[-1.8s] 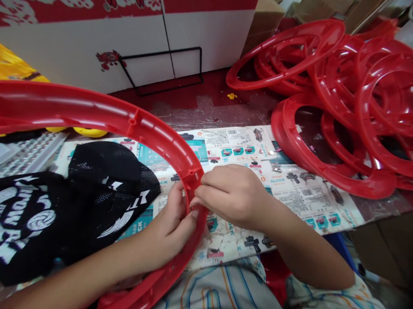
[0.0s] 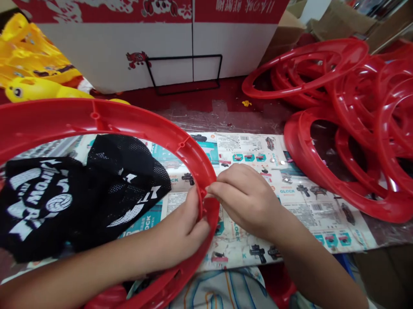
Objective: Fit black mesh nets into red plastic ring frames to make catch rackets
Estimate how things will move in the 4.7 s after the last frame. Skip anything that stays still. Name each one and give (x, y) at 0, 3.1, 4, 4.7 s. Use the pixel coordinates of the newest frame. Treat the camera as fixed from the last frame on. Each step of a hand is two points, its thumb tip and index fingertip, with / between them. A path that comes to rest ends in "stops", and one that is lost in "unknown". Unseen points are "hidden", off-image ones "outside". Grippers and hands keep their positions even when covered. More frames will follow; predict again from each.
red plastic ring frame: (94, 204) (91, 223) (122, 213) (111, 214)
left hand: (206, 215)/(215, 187) (212, 242)/(219, 209) (219, 215)/(218, 195) (212, 225)/(217, 203)
right hand: (214, 187)/(210, 191) (228, 218)/(227, 216) (213, 199)/(217, 206) (216, 194)/(215, 203)

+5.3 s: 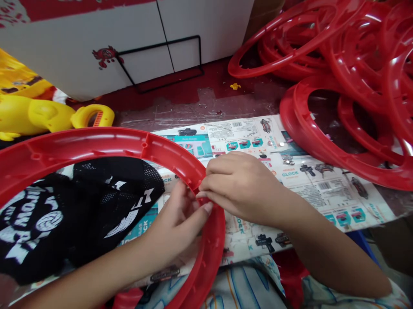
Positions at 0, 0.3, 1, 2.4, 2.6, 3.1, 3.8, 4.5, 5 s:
red plastic ring frame: (100, 227) (97, 226) (100, 223) (107, 221) (109, 223) (106, 221) (105, 216) (102, 215) (110, 220)
left hand: (214, 197)/(206, 182) (205, 203)/(198, 177) (213, 228)/(217, 192) (213, 209)/(211, 195) (210, 206)/(208, 194) (208, 220)/(217, 202) (214, 230)/(222, 209) (200, 214)/(200, 194) (214, 238)/(219, 213)
right hand: (202, 185)/(210, 190) (200, 187)/(204, 186) (213, 187)/(210, 201) (206, 195)/(207, 202) (207, 195)/(208, 203) (211, 194)/(215, 200) (209, 189)/(210, 195) (205, 187)/(214, 199) (208, 183)/(212, 190)

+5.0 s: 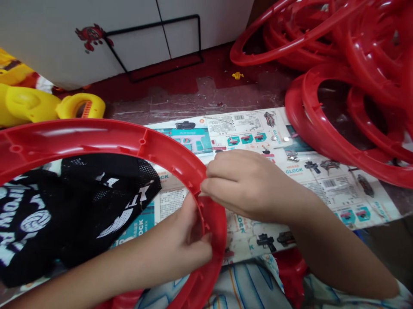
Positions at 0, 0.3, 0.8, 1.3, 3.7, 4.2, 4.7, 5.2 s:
red plastic ring frame: (97, 223) (93, 228) (92, 229) (100, 228) (100, 217) (103, 222) (111, 219) (102, 216)
left hand: (213, 239)/(219, 212) (213, 239)/(220, 209) (214, 213)/(221, 194) (212, 211)/(215, 196) (212, 203)/(222, 205) (217, 215)/(220, 195) (212, 204)/(210, 192) (208, 211)/(215, 196)
right hand: (208, 182)/(212, 189) (203, 193)/(215, 194) (199, 192)/(212, 193) (207, 186)/(217, 196) (203, 190)/(200, 199) (204, 205)/(215, 211) (205, 192)/(206, 199) (208, 188)/(203, 196)

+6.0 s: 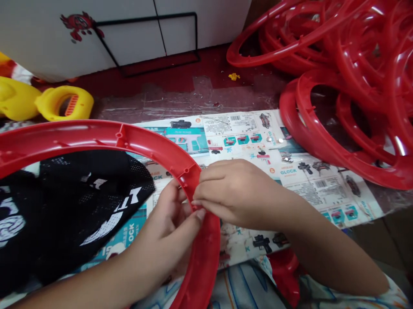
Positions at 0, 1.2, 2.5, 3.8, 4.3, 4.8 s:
red plastic ring frame: (87, 230) (90, 227) (79, 232) (80, 222) (80, 228) (82, 229)
left hand: (206, 199)/(200, 183) (215, 208)/(214, 197) (201, 195)/(196, 179) (202, 221)/(209, 202) (211, 232)/(217, 207) (213, 220)/(217, 199)
right hand: (197, 196)/(202, 203) (199, 192)/(205, 198) (197, 189)/(199, 190) (201, 193)/(196, 203) (204, 189)/(196, 203) (200, 185)/(195, 196)

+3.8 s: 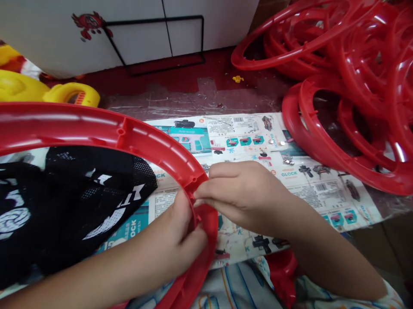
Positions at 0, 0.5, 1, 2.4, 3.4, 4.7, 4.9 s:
red plastic ring frame: (87, 216) (87, 222) (89, 223) (94, 224) (95, 222) (104, 239) (106, 243)
left hand: (203, 220)/(210, 202) (212, 231)/(219, 207) (215, 219)/(219, 199) (212, 231)/(221, 214) (213, 232)/(224, 217) (212, 252)/(226, 231) (225, 246)/(230, 224)
right hand: (204, 192)/(198, 201) (207, 188)/(198, 201) (203, 184)/(198, 195) (208, 195)/(212, 205) (219, 196)/(229, 216) (207, 183)/(205, 195) (208, 183)/(204, 193)

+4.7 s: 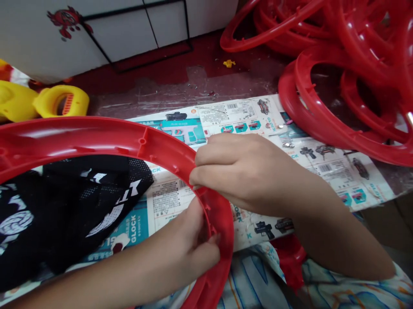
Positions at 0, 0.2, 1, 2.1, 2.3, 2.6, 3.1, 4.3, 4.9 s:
red plastic ring frame: (97, 230) (98, 233) (73, 218) (78, 232) (65, 237) (75, 231) (80, 225) (86, 230) (83, 232)
left hand: (214, 239)/(227, 218) (225, 232)/(230, 210) (207, 196)/(213, 186) (216, 190)/(218, 178) (212, 193)/(215, 177) (211, 203)/(214, 185) (216, 222)/(225, 191) unknown
right hand: (199, 168)/(201, 182) (201, 168)/(199, 180) (208, 166)/(210, 176) (204, 174)/(207, 183) (202, 175)/(204, 186) (199, 182)/(205, 187) (202, 186)/(202, 192) (202, 187)/(214, 196) (200, 174)/(199, 185)

